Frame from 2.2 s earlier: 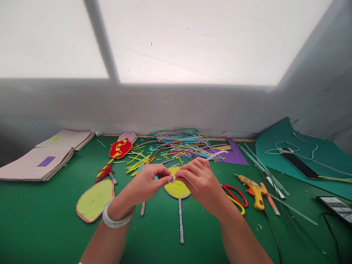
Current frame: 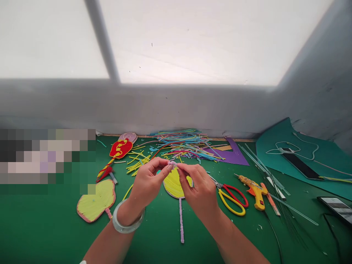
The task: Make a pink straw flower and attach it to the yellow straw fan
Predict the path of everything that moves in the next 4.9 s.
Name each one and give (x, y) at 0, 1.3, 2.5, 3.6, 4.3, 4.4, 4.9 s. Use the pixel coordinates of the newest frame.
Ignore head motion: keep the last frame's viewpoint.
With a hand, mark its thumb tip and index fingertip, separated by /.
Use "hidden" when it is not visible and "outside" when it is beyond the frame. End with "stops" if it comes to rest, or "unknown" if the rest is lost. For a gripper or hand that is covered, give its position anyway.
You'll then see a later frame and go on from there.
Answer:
pale pink fuzzy straw flower: (173, 164) (173, 162) (170, 163) (170, 180) (172, 181) (172, 181) (172, 178)
left hand: (175, 165)/(173, 167) (176, 163)/(174, 164) (175, 164)/(172, 165) (174, 179)/(171, 185) (175, 182)/(172, 188) (175, 181)/(172, 187) (175, 179)/(172, 184)
right hand: (181, 171)/(176, 167) (178, 172)/(173, 167) (177, 173)/(171, 172) (175, 177)/(176, 179) (177, 180)/(178, 180) (178, 180)/(177, 179) (179, 177)/(178, 178)

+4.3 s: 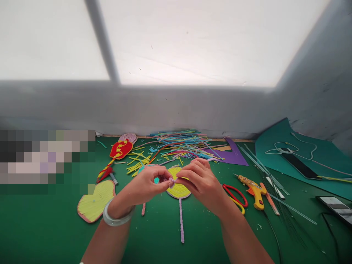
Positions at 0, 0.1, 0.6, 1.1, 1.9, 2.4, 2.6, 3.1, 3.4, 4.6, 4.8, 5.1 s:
pale pink fuzzy straw flower: (172, 181) (172, 180) (172, 178) (173, 176) (170, 163) (171, 162) (171, 163) (170, 162) (169, 161) (171, 165) stops
left hand: (175, 181)/(172, 188) (175, 181)/(173, 187) (176, 179)/(172, 184) (176, 177)/(172, 181) (173, 163)/(170, 165) (175, 163)/(171, 167) (175, 163)/(172, 167) (176, 162)/(173, 163) (173, 160)/(170, 162) (176, 163)/(172, 166) (177, 164)/(173, 167) (176, 166)/(172, 169)
right hand: (178, 180)/(178, 179) (178, 180)/(178, 179) (180, 177)/(178, 178) (180, 175)/(179, 176) (179, 173)/(172, 166) (177, 175)/(171, 166) (177, 175)/(170, 167) (178, 174)/(170, 166) (177, 173)/(171, 166) (178, 172)/(172, 171) (178, 173)/(172, 172) (176, 173)/(172, 174)

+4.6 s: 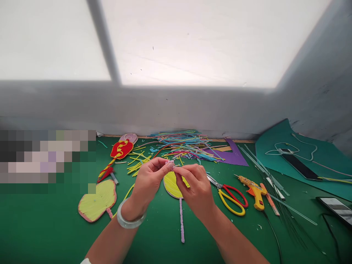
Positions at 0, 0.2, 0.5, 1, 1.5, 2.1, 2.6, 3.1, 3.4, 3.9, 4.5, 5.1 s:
pale pink fuzzy straw flower: (171, 164) (171, 164) (171, 166) (170, 172) (172, 176) (172, 176) (171, 175) (172, 172) (172, 168) (171, 164) stops
left hand: (177, 163)/(173, 165) (177, 164)/(173, 167) (176, 166)/(172, 169) (175, 172)/(171, 175) (176, 176)/(172, 182) (175, 176)/(172, 180) (174, 176)/(172, 179) (177, 173)/(174, 176) (177, 169)/(175, 171) (175, 164)/(172, 165) stops
right hand: (178, 172)/(173, 170) (179, 172)/(173, 171) (177, 173)/(172, 174) (176, 175)/(174, 176) (176, 175)/(178, 174) (179, 176)/(177, 175) (180, 176)/(177, 175) (180, 172)/(179, 176) (181, 172)/(177, 170) (177, 176)/(174, 169) (176, 175)/(173, 168) (176, 175)/(172, 172)

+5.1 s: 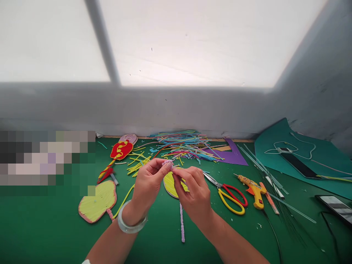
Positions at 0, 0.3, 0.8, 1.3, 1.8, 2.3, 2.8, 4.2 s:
pale pink fuzzy straw flower: (169, 164) (169, 165) (170, 169) (171, 177) (172, 182) (171, 179) (171, 178) (170, 165)
left hand: (172, 163)/(171, 164) (174, 164)/(171, 166) (176, 169)/(173, 173) (175, 178)/(173, 183) (175, 183)/(175, 188) (176, 181)/(174, 187) (176, 180)/(173, 186) (176, 167)/(173, 168)
right hand: (176, 175)/(172, 172) (177, 174)/(172, 173) (178, 174)/(177, 176) (177, 176)/(180, 177) (176, 181)/(183, 177) (180, 179)/(178, 177) (181, 177)/(179, 177) (178, 175)/(173, 170)

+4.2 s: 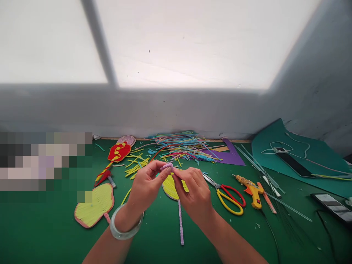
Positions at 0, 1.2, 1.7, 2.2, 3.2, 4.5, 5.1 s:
pale pink fuzzy straw flower: (168, 166) (165, 166) (165, 166) (165, 167) (168, 173) (170, 178) (169, 174)
left hand: (174, 168)/(171, 170) (170, 165)/(166, 168) (171, 166)/(167, 169) (172, 166)/(168, 171) (175, 173)/(170, 178) (176, 180)/(171, 186) (175, 176)/(172, 181)
right hand: (176, 177)/(171, 172) (175, 176)/(171, 173) (175, 176)/(170, 174) (175, 176)/(171, 175) (177, 177)/(177, 178) stops

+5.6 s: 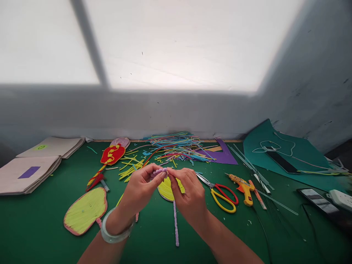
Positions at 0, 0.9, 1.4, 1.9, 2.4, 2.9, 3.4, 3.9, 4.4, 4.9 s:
pale pink fuzzy straw flower: (162, 171) (162, 170) (167, 172) (170, 165) (170, 167) (170, 165) (170, 164) (170, 164) (172, 179) (167, 188)
left hand: (168, 172)/(166, 175) (169, 170)/(167, 173) (174, 175)/(172, 176) (166, 164)/(166, 165) (168, 165)/(166, 171) (169, 167)/(168, 174) (171, 168)/(169, 174) (167, 167)/(170, 176) (168, 179)/(169, 189) (163, 188)/(165, 198)
right hand: (173, 177)/(165, 172) (172, 176)/(165, 171) (174, 171)/(169, 169) (178, 164)/(177, 164) (174, 168)/(172, 168) (173, 168)/(172, 167) (172, 168)/(172, 163) (175, 165)/(175, 160) (176, 182)/(175, 179) (170, 190)/(170, 186)

